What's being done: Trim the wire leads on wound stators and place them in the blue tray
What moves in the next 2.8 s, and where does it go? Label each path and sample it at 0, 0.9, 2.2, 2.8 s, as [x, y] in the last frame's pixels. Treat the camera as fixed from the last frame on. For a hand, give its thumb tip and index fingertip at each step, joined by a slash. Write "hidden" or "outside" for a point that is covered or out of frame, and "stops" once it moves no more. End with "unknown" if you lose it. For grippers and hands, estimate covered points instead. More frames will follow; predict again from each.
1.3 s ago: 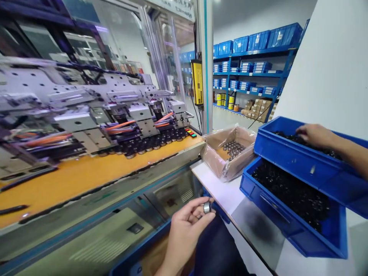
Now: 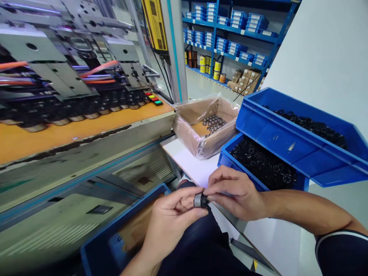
silver ring-shaped stator core: [198, 201] [195, 212] [203, 204] [206, 204]
black plastic stator end cap: [205, 202] [202, 214] [202, 200] [205, 200]
left hand: [207, 209]/[203, 190] [209, 221]/[198, 197] [199, 211]/[200, 189] [199, 206]/[205, 201]
right hand: [210, 199]/[203, 200] [211, 217]/[203, 209] [213, 213]/[208, 202] [213, 213]/[207, 200]

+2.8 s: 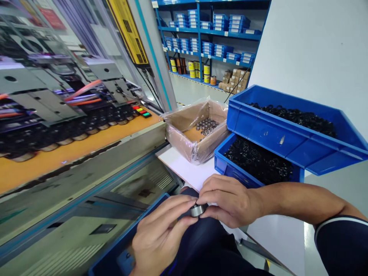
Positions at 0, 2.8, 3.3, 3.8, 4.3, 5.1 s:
silver ring-shaped stator core: hidden hidden hidden hidden [147, 213] [185, 227]
black plastic stator end cap: hidden hidden hidden hidden [218, 153] [188, 230]
right hand: [202, 218]/[197, 206] [243, 167]/[237, 166] [243, 168]/[237, 167] [240, 164]/[237, 168] [220, 155]/[218, 155] [191, 225]/[187, 222]

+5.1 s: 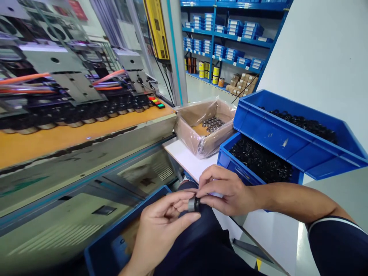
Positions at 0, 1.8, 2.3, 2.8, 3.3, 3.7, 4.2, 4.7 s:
silver ring-shaped stator core: [192, 205] [195, 202] [160, 200] [155, 194] [165, 189] [187, 195] [188, 200] [191, 205]
black plastic stator end cap: [198, 204] [195, 198] [159, 200] hidden hidden hidden hidden hidden
black plastic stator end cap: hidden hidden hidden hidden [214, 161] [195, 194] [195, 201] [198, 204]
left hand: [199, 212]/[192, 195] [194, 204]/[195, 201] [175, 200]/[165, 188] [164, 199]/[157, 189] [174, 196]/[167, 180] [197, 202]/[189, 184] [200, 209]/[191, 189] [202, 214]/[194, 196]

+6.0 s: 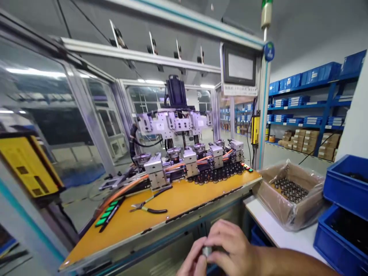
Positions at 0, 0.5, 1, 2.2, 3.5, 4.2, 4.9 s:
cutting pliers with black and green handles: [147, 205] [147, 205] [147, 205] outside outside outside outside
right hand: [208, 250]/[203, 242] [208, 196]/[206, 184] [155, 222]/[158, 195] [169, 195]/[162, 189] [139, 261]/[144, 268] [166, 200]/[154, 196] [147, 218]/[134, 219]

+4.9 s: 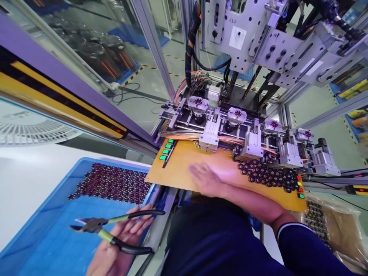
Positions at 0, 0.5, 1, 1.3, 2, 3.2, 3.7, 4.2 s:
cutting pliers with black and green handles: [112, 229] [117, 216] [183, 188] [224, 161] [208, 89] [212, 107] [238, 98] [253, 119]
left hand: [113, 238]/[136, 210] [118, 229]/[139, 200] [183, 215]/[200, 185] [201, 187]/[202, 167] [193, 174]/[194, 174] stops
right hand: [193, 184]/[185, 176] [187, 201]/[182, 196] [201, 188]/[179, 219] [246, 170]/[211, 162] [206, 83]/[201, 84] [197, 94]/[199, 97] [231, 85]/[234, 92] [247, 112]/[255, 118]

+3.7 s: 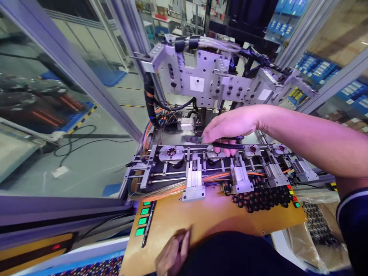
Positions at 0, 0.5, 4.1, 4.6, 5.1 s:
cutting pliers with black and green handles: [214, 143] [237, 153] [303, 146] [279, 165] [222, 215]
right hand: [204, 142]/[209, 149] [227, 155]/[235, 159] [297, 151]/[299, 149] [308, 182]/[287, 170] [229, 219]/[223, 219]

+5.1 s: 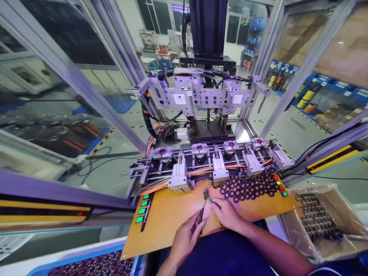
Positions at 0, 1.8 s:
left hand: [204, 223]/[204, 212] [160, 150]/[161, 149]

